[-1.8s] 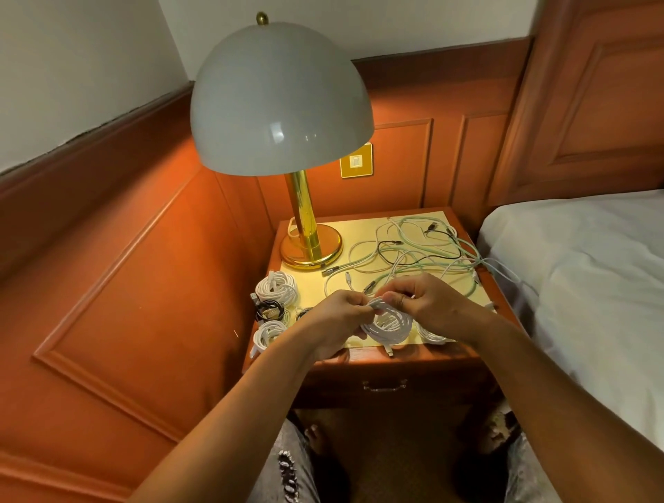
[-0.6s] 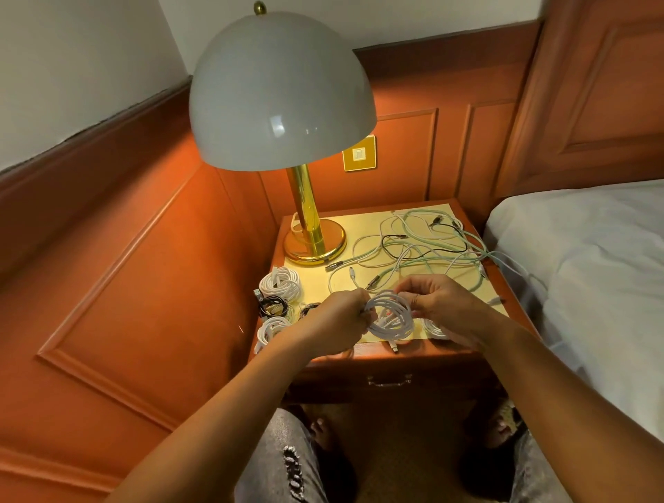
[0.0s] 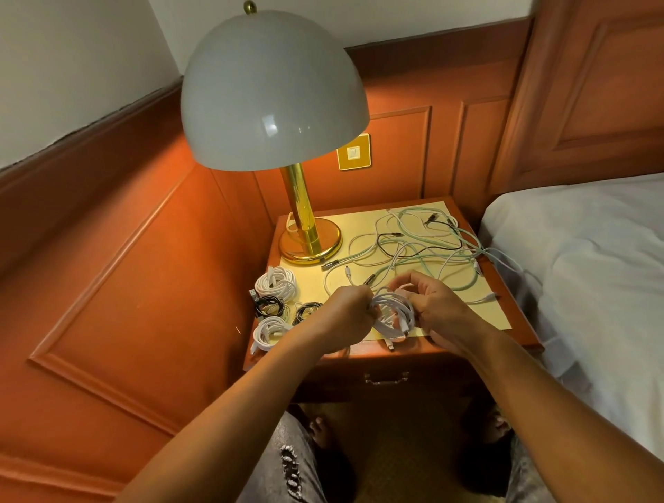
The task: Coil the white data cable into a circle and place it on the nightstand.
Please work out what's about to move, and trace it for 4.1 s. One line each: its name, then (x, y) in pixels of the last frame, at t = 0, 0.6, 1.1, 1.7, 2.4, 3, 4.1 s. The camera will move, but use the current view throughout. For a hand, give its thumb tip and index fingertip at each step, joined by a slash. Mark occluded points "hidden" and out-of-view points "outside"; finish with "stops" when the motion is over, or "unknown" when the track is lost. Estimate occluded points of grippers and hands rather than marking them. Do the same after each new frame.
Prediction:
white data cable: (391, 314) (355, 292) (381, 297) (486, 322) (499, 316) (496, 321) (496, 321)
white data cable: (448, 254) (448, 254) (448, 254) (448, 254) (448, 254) (472, 260) (442, 228)
left hand: (369, 306)/(374, 310) (347, 295)/(349, 307) (367, 298)/(368, 310) (476, 324)/(479, 335) (501, 333)/(492, 313) (459, 290)/(459, 273) (417, 211)/(418, 213)
right hand: (395, 288)/(385, 291) (432, 317)/(419, 287) (397, 306)/(403, 317) (505, 325)/(508, 319) (520, 318)/(517, 314) (520, 288)/(513, 288) (440, 200)/(437, 200)

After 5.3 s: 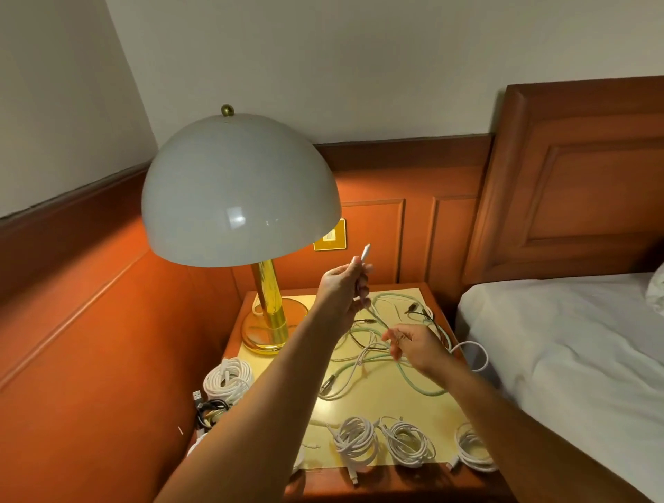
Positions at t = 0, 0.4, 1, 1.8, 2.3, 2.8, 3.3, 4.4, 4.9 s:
white data cable: (386, 327) (388, 253) (356, 307) (379, 264) (359, 313) (341, 312) (347, 276) (330, 314) (352, 296)
left hand: (363, 261)/(374, 272) (368, 286)/(376, 299) (340, 277)/(355, 266) (375, 291)/(383, 303) (347, 289)/(364, 288) (321, 284)/(335, 279) (344, 294)/(355, 308) (311, 291)/(328, 290) (343, 301)/(354, 316)
right hand: (388, 328)/(383, 343) (381, 250)/(382, 254) (359, 316)/(369, 350) (382, 246)/(381, 248) (371, 338)/(362, 350) (347, 338)/(362, 380) (347, 259)/(371, 260) (347, 321)/(342, 334) (351, 279)/(353, 280)

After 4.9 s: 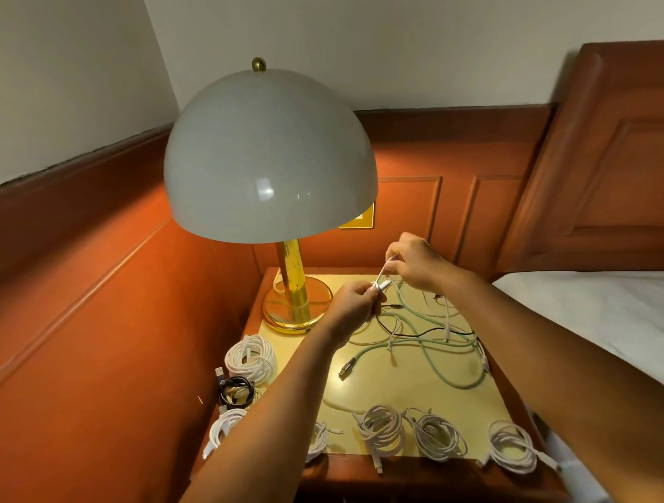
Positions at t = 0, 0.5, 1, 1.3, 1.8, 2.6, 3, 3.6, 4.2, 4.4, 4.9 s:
white data cable: (382, 280) (377, 313) (348, 429) (322, 437) (330, 451) (360, 479) (354, 485) (368, 473) (354, 460) (336, 442) (366, 464)
left hand: (376, 286)/(387, 303) (372, 316)/(389, 324) (341, 396)/(367, 389) (316, 408)/(339, 404) (332, 448)/(358, 445) (364, 444)/(384, 440) (360, 450)/(363, 451) (353, 466)/(366, 473) (343, 460)/(344, 466) (333, 447)/(340, 460) (354, 455)/(354, 488)
right hand: (384, 262)/(385, 264) (390, 297)/(384, 302) (355, 498)/outside outside (366, 451)/(381, 489) (371, 498)/(356, 496) (362, 502)/outside (393, 471)/(375, 482) outside/(388, 468) outside/(379, 499) (405, 489)/(393, 465)

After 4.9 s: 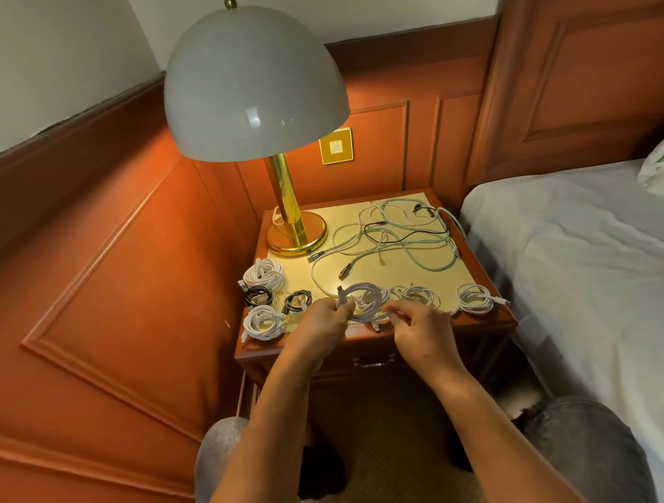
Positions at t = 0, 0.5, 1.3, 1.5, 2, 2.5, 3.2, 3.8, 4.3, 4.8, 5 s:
white data cable: (362, 302) (367, 303) (370, 312) (368, 313) (374, 320) (378, 326) (376, 335) (398, 327) (422, 311) (421, 292) (418, 291)
left hand: (353, 297)/(355, 316) (353, 300)/(361, 317) (357, 307)/(363, 324) (357, 308)/(361, 324) (364, 307)/(363, 333) (365, 315)/(368, 332) (368, 322)/(369, 342) (389, 319)/(392, 338) (413, 306)/(419, 321) (413, 292)/(407, 293) (417, 298)/(407, 294)
right hand: (391, 312)/(382, 301) (396, 309)/(407, 303) (386, 316)/(380, 288) (386, 317)/(383, 282) (374, 302)/(374, 296) (388, 316)/(390, 310) (381, 317)/(379, 310) (412, 288)/(420, 289) (435, 302)/(435, 300) (427, 276)/(426, 275) (424, 277)/(425, 276)

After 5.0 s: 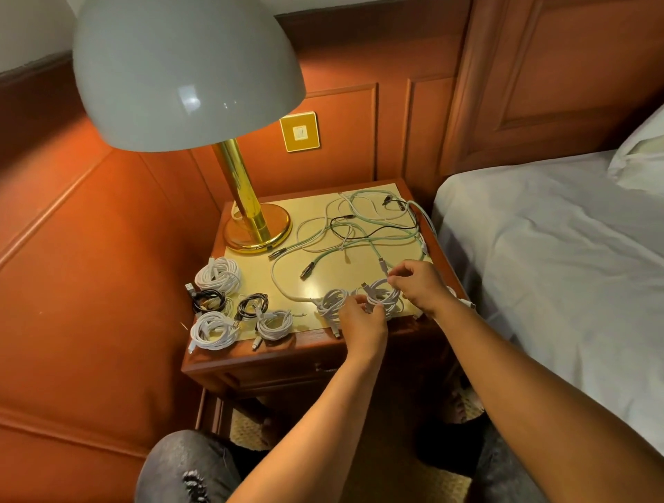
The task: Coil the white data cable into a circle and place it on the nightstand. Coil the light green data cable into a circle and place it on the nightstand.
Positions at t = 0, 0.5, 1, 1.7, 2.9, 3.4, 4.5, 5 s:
light green data cable: (363, 231) (363, 231) (363, 231) (355, 239) (346, 188) (368, 184) (367, 73) (365, 144)
left hand: (379, 302)/(370, 297) (375, 304)/(361, 290) (372, 312)/(360, 293) (290, 257)/(296, 260) (285, 207)/(288, 211) (355, 136)/(360, 141) (349, 100)/(361, 115) (356, 166)/(365, 177)
right hand: (388, 279)/(388, 278) (387, 277)/(384, 274) (404, 274)/(394, 272) (349, 233)/(342, 240) (318, 156)/(313, 154) (346, 140)/(355, 144) (363, 52)/(382, 70) (373, 110)/(370, 114)

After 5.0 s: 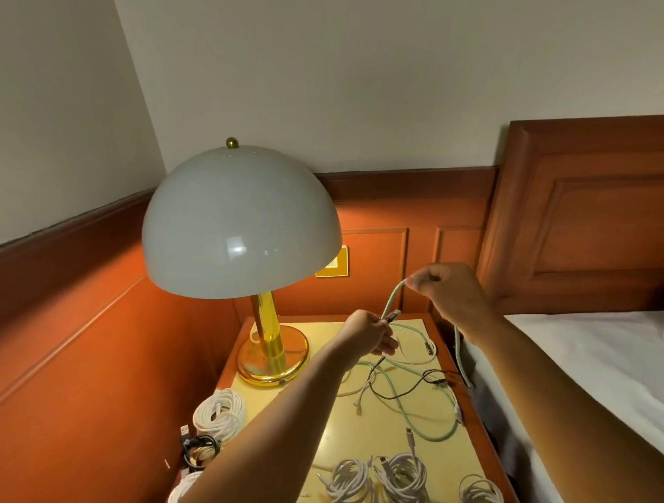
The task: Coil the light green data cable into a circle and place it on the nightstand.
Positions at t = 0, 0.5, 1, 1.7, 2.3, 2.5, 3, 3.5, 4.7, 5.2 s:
light green data cable: (395, 296) (379, 336) (381, 327) (396, 295) (378, 317) (375, 315) (378, 308) (379, 300) (385, 312) (346, 431)
left hand: (385, 321)/(395, 335) (362, 319)/(375, 317) (369, 293)/(382, 295) (399, 313)/(408, 329) (368, 303)/(382, 303) (365, 293)/(377, 291) (375, 293)/(393, 301) (378, 306)/(391, 320) (379, 290)/(404, 293) (332, 402)/(363, 414)
right hand: (407, 278)/(404, 282) (405, 362)/(392, 368) (401, 367)/(389, 378) (403, 268)/(414, 273) (408, 342)/(392, 345) (394, 355)/(396, 383) (393, 292)/(413, 308) (390, 263)/(401, 273) (415, 352)/(378, 322) outside

